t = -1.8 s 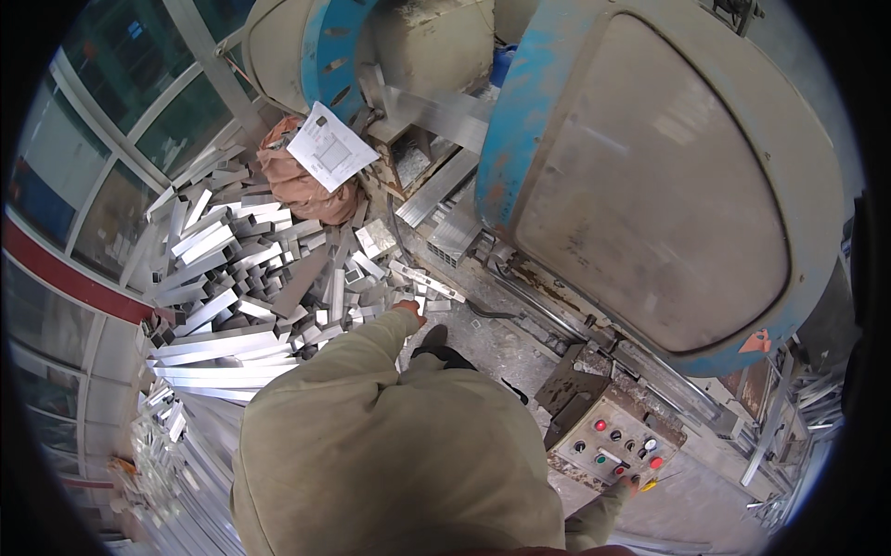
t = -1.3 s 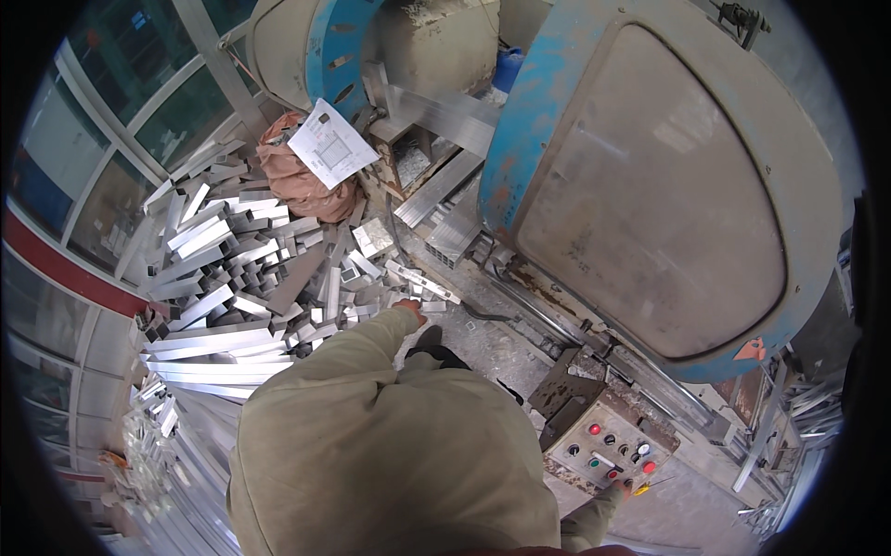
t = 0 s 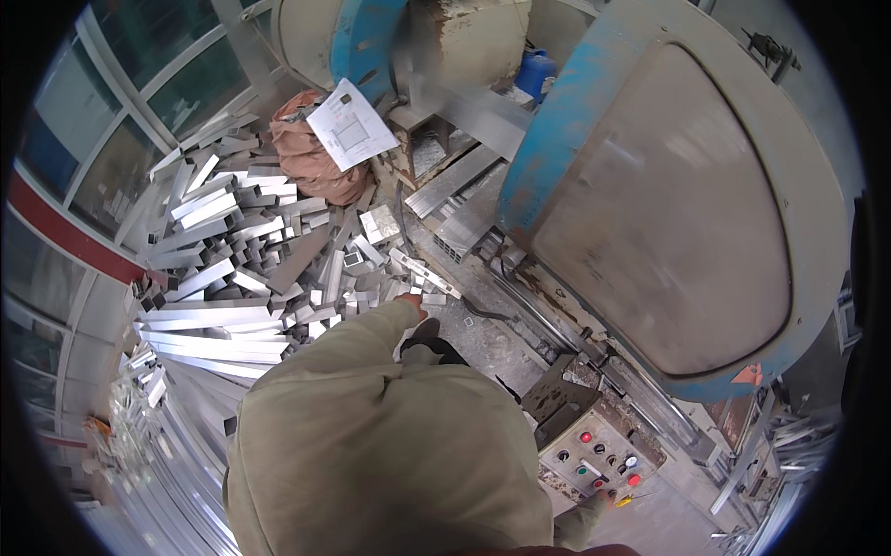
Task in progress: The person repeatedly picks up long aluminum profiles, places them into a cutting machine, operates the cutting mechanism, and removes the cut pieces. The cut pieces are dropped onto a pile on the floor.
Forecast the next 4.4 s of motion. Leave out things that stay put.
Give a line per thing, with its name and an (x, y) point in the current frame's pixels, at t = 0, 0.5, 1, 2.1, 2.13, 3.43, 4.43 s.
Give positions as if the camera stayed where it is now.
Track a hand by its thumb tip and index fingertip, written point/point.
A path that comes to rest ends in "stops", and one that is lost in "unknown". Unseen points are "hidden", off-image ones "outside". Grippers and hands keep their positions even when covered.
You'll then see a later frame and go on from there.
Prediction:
short aluminum offcut block: hidden hidden hidden (622, 222) (620, 221) (423, 202) (320, 116)
left hand: (424, 315)/(416, 304) (426, 320)/(415, 312) (430, 320)/(419, 311) (364, 330)/(354, 324) (361, 332)/(351, 328) (374, 187)/(390, 195) (320, 215)/(319, 217)
right hand: (603, 489)/(614, 484) (580, 471)/(584, 473) (574, 448)/(563, 454) (626, 239)/(644, 220) (625, 239)/(643, 216) (519, 242)/(525, 235) (501, 252)/(502, 254)

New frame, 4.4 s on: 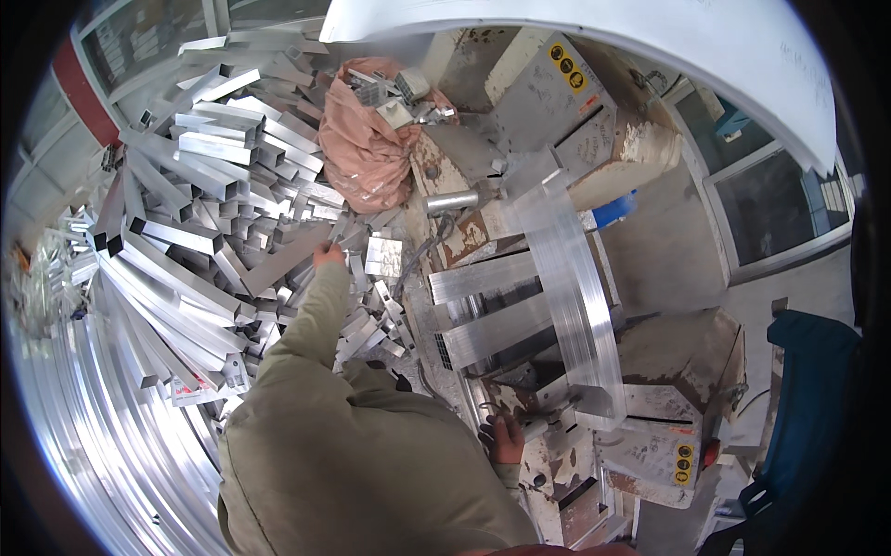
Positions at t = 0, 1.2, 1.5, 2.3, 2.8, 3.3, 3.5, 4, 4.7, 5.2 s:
short rectangular aluminum tube: (533, 175) (533, 175) (533, 175) (533, 175) (533, 175) (533, 175) (533, 175) (561, 143) hidden hidden
flat aluminum spacer block: (590, 400) (590, 400) (590, 400) (590, 400) (590, 400) (590, 400) (590, 400) (590, 400) (597, 400) (698, 434)
left hand: (339, 240)/(334, 236) (509, 162)/(501, 151) (508, 165)/(506, 156) (407, 92)/(392, 87) (337, 226)/(329, 222) (397, 279)/(397, 261) (494, 206)/(501, 179) (567, 120)/(558, 95) (566, 286)/(603, 269) (561, 295)/(597, 273)
right hand: (502, 420)/(499, 415) (596, 302)/(603, 296) (596, 301)/(604, 297) (596, 301)/(603, 297) (596, 300)/(604, 295) (605, 306)/(615, 300) (589, 325)/(599, 313) (535, 478)/(544, 469) (601, 415)/(619, 407) (693, 466)/(687, 462)

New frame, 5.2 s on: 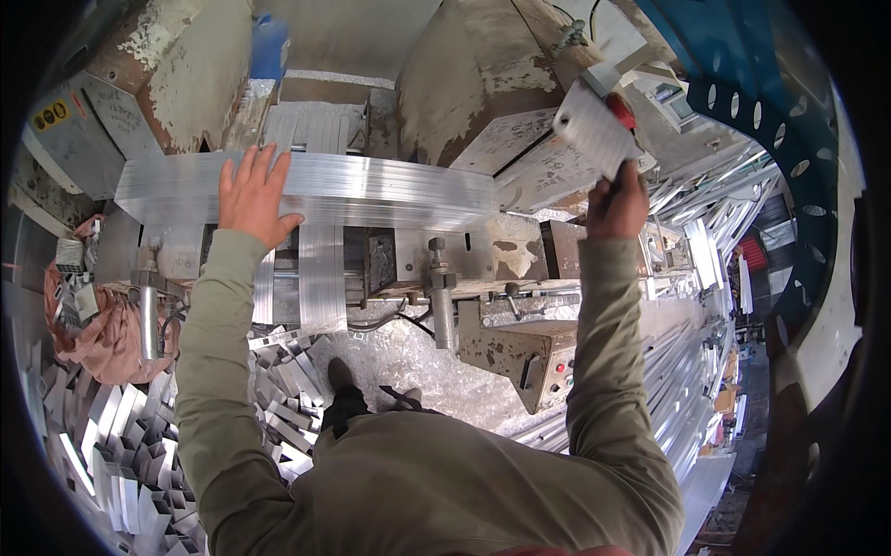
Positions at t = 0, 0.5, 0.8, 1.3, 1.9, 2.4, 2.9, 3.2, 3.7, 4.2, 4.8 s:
bundle of cut aluminum profiles: (317, 190) (307, 182) (311, 177) (332, 188) (407, 190) (336, 234) (329, 205) (328, 203) (326, 212) stops
left hand: (293, 214)/(286, 153) (259, 214)/(280, 209) (273, 211)/(299, 182) (310, 253)/(351, 204) (369, 236)/(360, 192) (329, 297)/(313, 266) (312, 260)/(306, 245) (315, 279)/(305, 271) (274, 376)/(258, 377) (274, 404)/(257, 403) (318, 437)/(299, 441)
right hand: (630, 162)/(617, 162) (512, 256)/(498, 255) (505, 303)/(506, 286) (547, 275)/(555, 202) (470, 339)/(455, 296) (370, 287)/(355, 289) (337, 257)/(331, 261) (336, 268)/(340, 273) (338, 337)/(345, 327) (421, 393)/(421, 381) (478, 381)/(473, 375)

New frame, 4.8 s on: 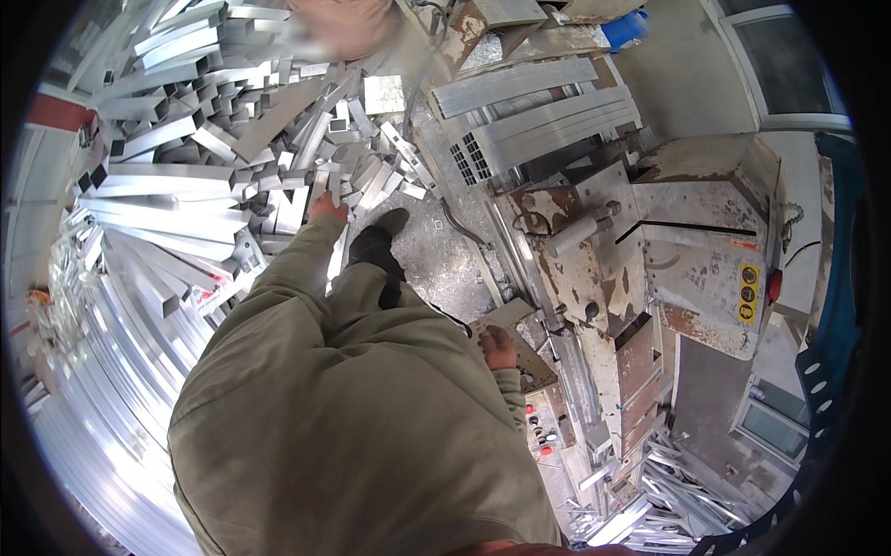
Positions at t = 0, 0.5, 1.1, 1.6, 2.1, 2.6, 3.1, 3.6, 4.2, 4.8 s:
left hand: (347, 206)/(331, 191) (347, 224)/(331, 208) (434, 198)/(425, 172) (394, 181)/(386, 161) (348, 188)/(335, 173) (363, 184)/(349, 169) (367, 184)/(354, 168) (359, 187)/(344, 173) (360, 188)/(346, 173) unknown
right hand: (484, 333)/(485, 328) (497, 350)/(500, 342) (477, 408)/(476, 404) (447, 391)/(444, 387) (440, 386)/(437, 384) (439, 387)/(436, 385) (439, 390)/(435, 389) (442, 392)/(439, 391) (444, 393)/(441, 392) (438, 382)/(436, 381)

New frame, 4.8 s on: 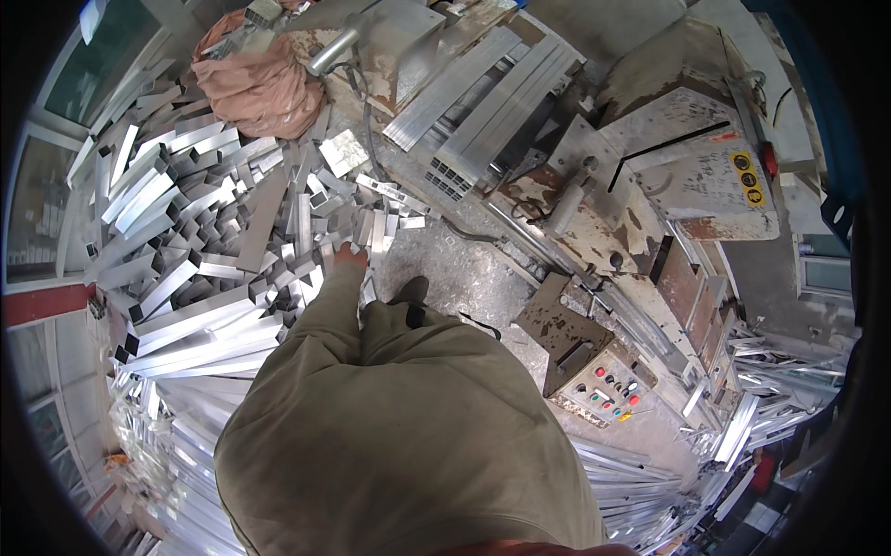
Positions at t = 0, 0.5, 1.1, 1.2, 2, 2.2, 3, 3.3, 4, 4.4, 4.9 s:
right hand: (511, 384)/(509, 384) (499, 369)/(498, 370) (482, 387)/(477, 388) (480, 396)/(475, 395) (491, 468)/(486, 464) (504, 468)/(499, 464) (552, 496)/(546, 494) (573, 484)/(566, 484) (639, 450)/(638, 449) (659, 423)/(658, 424) (665, 405)/(665, 405)

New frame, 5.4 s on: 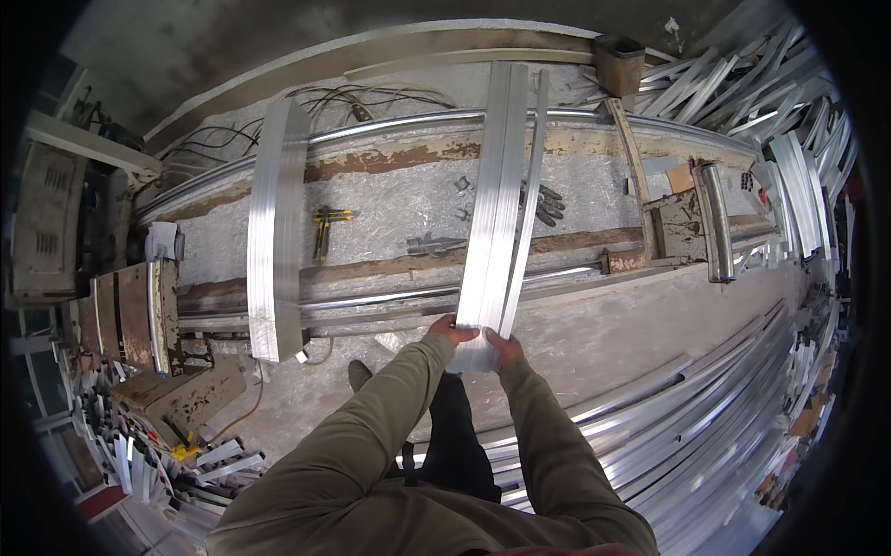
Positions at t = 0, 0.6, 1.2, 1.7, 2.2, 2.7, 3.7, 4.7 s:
bundle of ribbed aluminum profiles: (494, 215) (350, 273) hidden outside outside hidden hidden (82, 454)
left hand: (479, 330)/(466, 319) (422, 395)/(417, 359) unknown
right hand: (487, 333)/(485, 327) (438, 396)/(440, 361) (170, 499)/(138, 454) (212, 552)/(194, 536) outside outside (159, 538)/(141, 532) (99, 440)/(81, 421)

